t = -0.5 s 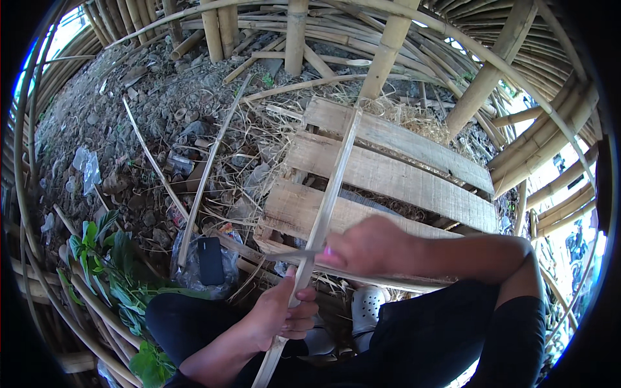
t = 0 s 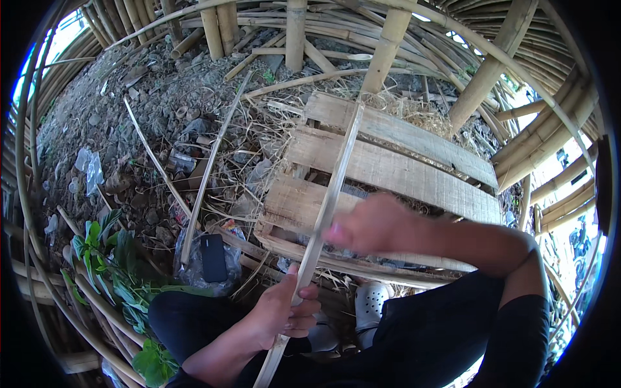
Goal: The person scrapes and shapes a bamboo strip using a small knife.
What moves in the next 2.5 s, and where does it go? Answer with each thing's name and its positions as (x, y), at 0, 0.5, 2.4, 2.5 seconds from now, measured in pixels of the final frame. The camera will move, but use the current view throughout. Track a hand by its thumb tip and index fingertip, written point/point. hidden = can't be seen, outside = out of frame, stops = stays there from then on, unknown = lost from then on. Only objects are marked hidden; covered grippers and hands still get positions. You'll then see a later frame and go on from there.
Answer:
small pink-handled knife: (322, 233) (325, 230) (340, 200) (338, 202)
right hand: (328, 231)/(354, 228) (333, 226)/(360, 222) (345, 200)/(373, 201) (343, 207)/(372, 207)

